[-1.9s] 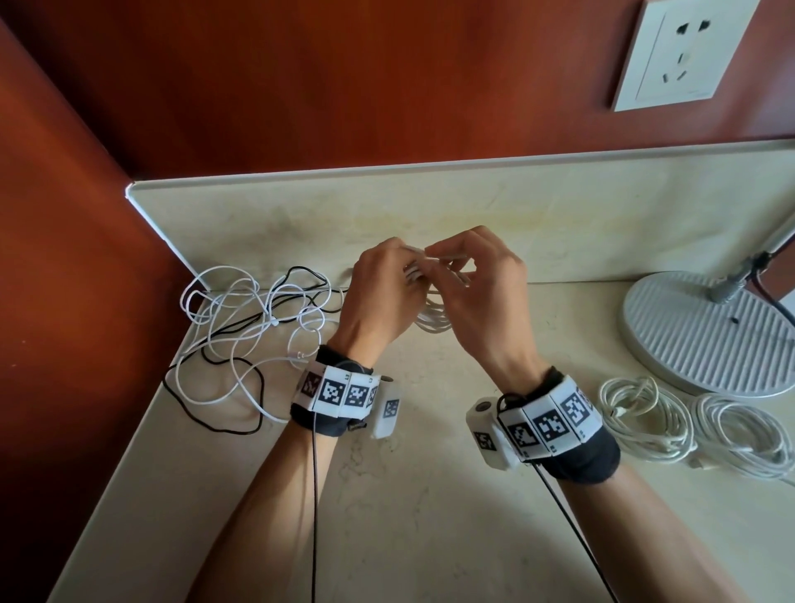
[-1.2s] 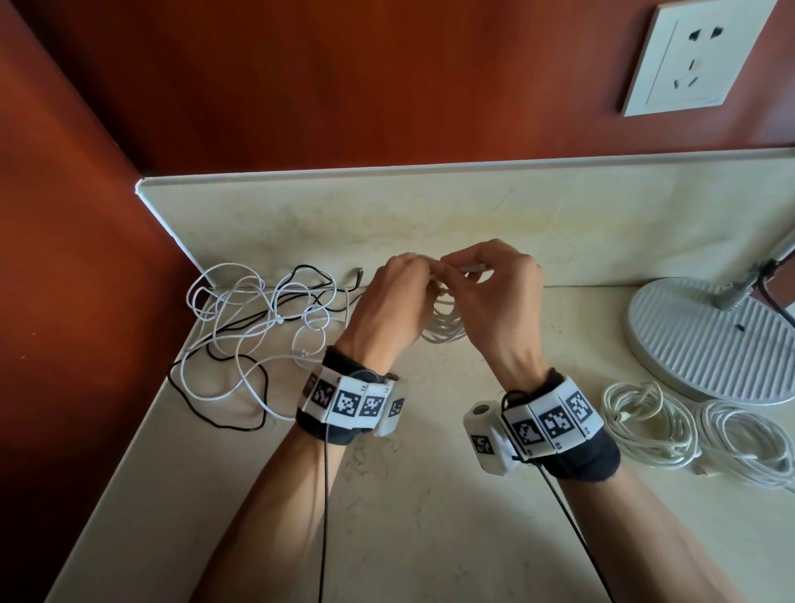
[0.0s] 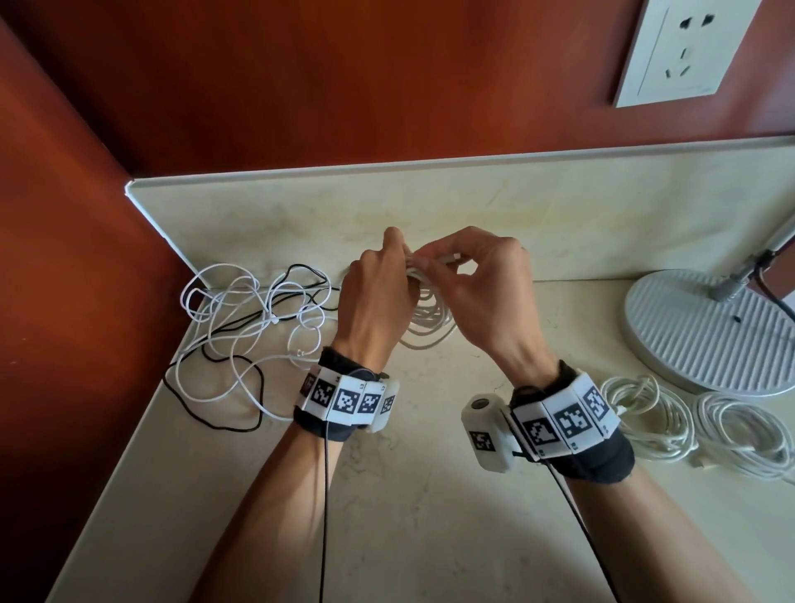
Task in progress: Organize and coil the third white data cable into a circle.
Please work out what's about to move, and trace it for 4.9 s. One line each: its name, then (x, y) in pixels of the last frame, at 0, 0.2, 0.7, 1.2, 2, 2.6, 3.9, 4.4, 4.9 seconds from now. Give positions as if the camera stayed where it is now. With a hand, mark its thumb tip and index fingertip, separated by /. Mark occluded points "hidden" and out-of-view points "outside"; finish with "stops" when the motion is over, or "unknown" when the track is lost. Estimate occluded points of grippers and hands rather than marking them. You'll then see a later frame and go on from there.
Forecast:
coiled white data cable: (427, 302) (419, 292) (400, 266) (420, 269) (411, 266) (407, 259) (410, 280) (426, 284) (440, 279)
left hand: (404, 265)/(402, 259) (408, 243)/(396, 264) (365, 228)/(367, 251) (407, 225)/(397, 243) (386, 220)/(383, 239) (385, 221)/(379, 244) (397, 270)/(390, 279) (395, 268)/(404, 280) (426, 271)/(430, 255)
right hand: (420, 261)/(420, 260) (431, 261)/(422, 258) (440, 245)/(432, 245) (457, 229)/(461, 216) (429, 241)/(410, 260) (397, 277)/(408, 248) (392, 293)/(404, 248) (420, 269)/(428, 248) (440, 269)/(443, 244)

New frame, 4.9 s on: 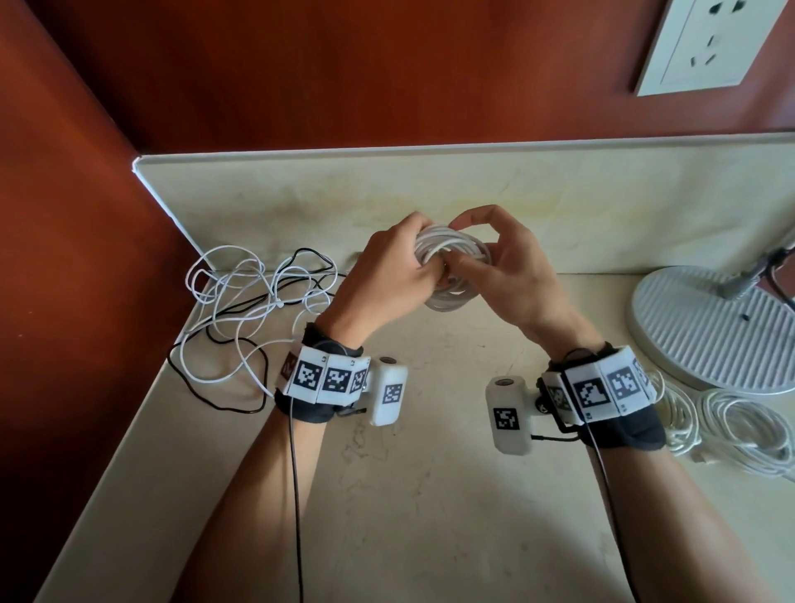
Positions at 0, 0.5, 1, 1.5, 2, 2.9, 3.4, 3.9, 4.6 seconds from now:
coiled white data cable: (450, 266) (453, 263) (454, 260) (448, 262) (450, 267) (442, 241) (490, 241) (550, 308) (656, 490)
left hand: (436, 257)/(441, 241) (420, 237)/(447, 254) (436, 263)/(445, 250) (420, 260)/(432, 252) (443, 242)/(433, 248) (402, 234)/(423, 246) (419, 228)/(435, 242) (490, 283)/(492, 283) (645, 473)/(607, 486)
right hand: (451, 256)/(454, 230) (456, 243)/(460, 231) (453, 249)/(451, 238) (451, 256)/(462, 238) (475, 268)/(478, 280) (475, 249)/(447, 269) (496, 255)/(466, 261) (571, 306)/(560, 336) (688, 497)/(710, 478)

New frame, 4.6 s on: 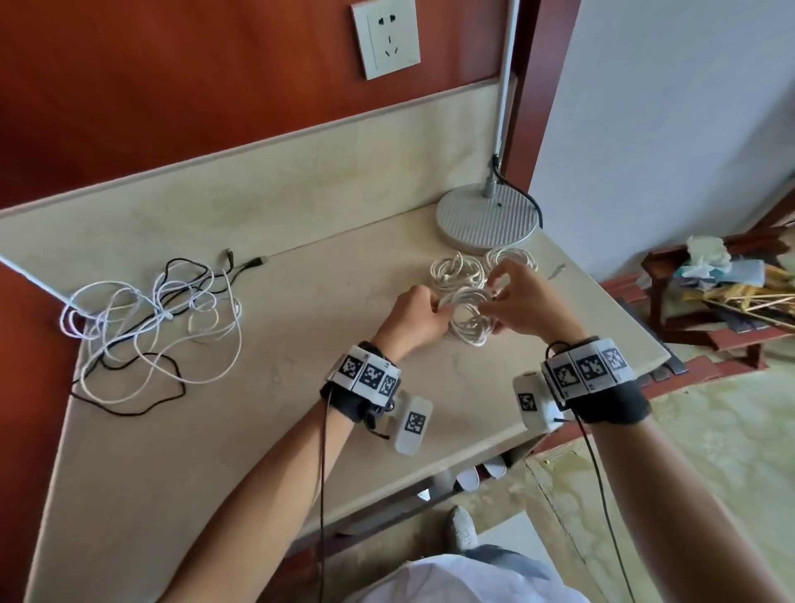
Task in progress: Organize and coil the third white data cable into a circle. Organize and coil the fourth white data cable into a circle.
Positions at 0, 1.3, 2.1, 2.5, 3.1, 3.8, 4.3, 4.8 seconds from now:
coiled white data cable: (468, 315) (496, 307) stops
long white data cable: (161, 333) (161, 333) (161, 333) (161, 333) (164, 314) (265, 251) (289, 256) (278, 246)
thin white cable: (102, 318) (102, 318) (102, 318) (102, 318) (102, 318) (102, 318) (122, 314) (117, 309)
black cable: (143, 327) (143, 327) (143, 327) (143, 327) (143, 327) (143, 327) (129, 322) (132, 288)
left hand: (456, 305)/(443, 326) (479, 298)/(467, 307) (361, 265)/(370, 268) (251, 328)/(227, 328) (205, 280)/(215, 288) (233, 215)/(236, 216) (245, 262)/(244, 262) (192, 261)/(194, 263)
right hand: (483, 309)/(489, 292) (487, 293)/(493, 288) (382, 233)/(382, 243) (242, 301)/(253, 304) (231, 299)/(188, 262) (253, 233)/(249, 250) (280, 203)/(285, 219) (299, 210)/(296, 223)

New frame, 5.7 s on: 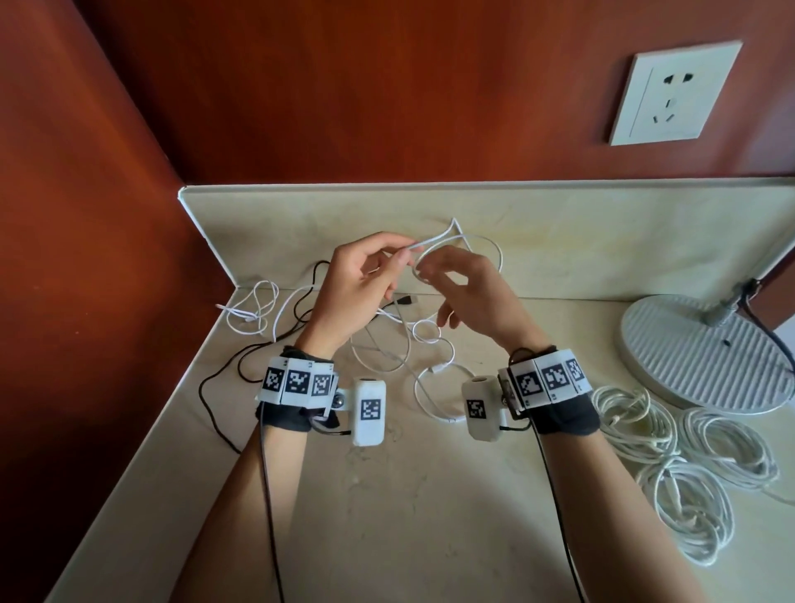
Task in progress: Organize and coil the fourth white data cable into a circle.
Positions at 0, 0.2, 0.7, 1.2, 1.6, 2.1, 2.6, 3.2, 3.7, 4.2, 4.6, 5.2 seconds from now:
long white data cable: (435, 274) (432, 273) (471, 300) (456, 319) (450, 299) (471, 299) (462, 302) (459, 306) (451, 293) (462, 296) (452, 295) (428, 303)
thin white cable: (257, 311) (257, 311) (257, 311) (249, 308) (247, 311) (263, 297) (238, 313) (239, 313) stops
left hand: (402, 252)/(413, 246) (403, 257)/(417, 241) (408, 305)/(396, 271) (389, 275)/(396, 295) (370, 341)/(362, 317) (271, 294)/(260, 300) (391, 347)/(407, 321) (344, 284)/(336, 298) (375, 241)/(390, 270) (385, 263)/(369, 243) (419, 256)/(429, 253) (404, 229)/(406, 252)
right hand: (426, 266)/(421, 267) (418, 276)/(412, 262) (465, 251)/(451, 260) (387, 366)/(399, 336) (443, 256)/(444, 276) (475, 263)/(457, 271) (451, 269)/(439, 285) (446, 275)/(435, 295) (440, 270)/(447, 309) (446, 269)/(443, 293) (428, 243)/(453, 284) (445, 278)/(432, 239)

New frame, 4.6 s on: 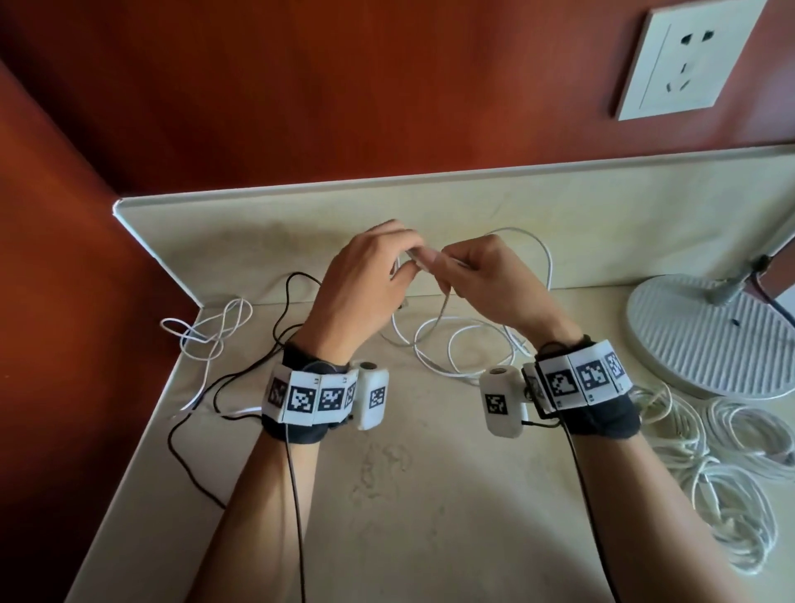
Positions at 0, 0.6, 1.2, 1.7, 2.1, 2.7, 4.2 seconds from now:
long white data cable: (453, 305) (427, 315) (444, 331) (436, 307) (417, 297) (417, 312) (416, 305)
left hand: (412, 263)/(423, 258) (392, 234)/(396, 259) (365, 258)/(353, 210) (410, 254)/(410, 281) (311, 234)/(313, 230) (289, 226)/(307, 234) (405, 264)/(399, 234)
right hand: (422, 248)/(454, 292) (443, 284)/(424, 241) (424, 272)/(440, 306) (468, 221)/(470, 264) (452, 258)/(466, 298) (446, 268)/(459, 304) (434, 241)/(462, 289)

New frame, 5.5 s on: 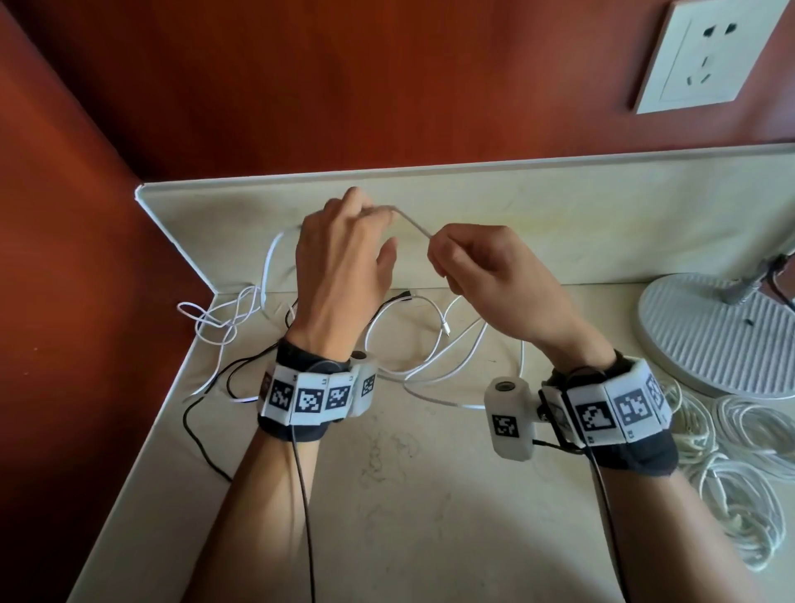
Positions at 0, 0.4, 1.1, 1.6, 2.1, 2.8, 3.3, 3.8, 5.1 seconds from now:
long white data cable: (429, 305) (410, 317) (436, 317) (442, 320) (440, 309) (437, 317) (438, 314) (437, 315) (428, 319)
left hand: (389, 238)/(389, 221) (365, 180)/(373, 229) (468, 245)/(451, 284) (462, 318)/(461, 325) (460, 286)/(444, 266) (436, 275)/(422, 253) (444, 279)/(427, 247) (455, 283)/(429, 245) (416, 291)/(432, 279)
right hand: (444, 245)/(455, 279) (410, 281)/(445, 317) (446, 275)/(458, 288) (461, 249)/(462, 261) (449, 242)/(442, 251) (435, 259)/(435, 242) (442, 248)/(437, 269) (432, 263)/(440, 272) (422, 276)/(430, 274)

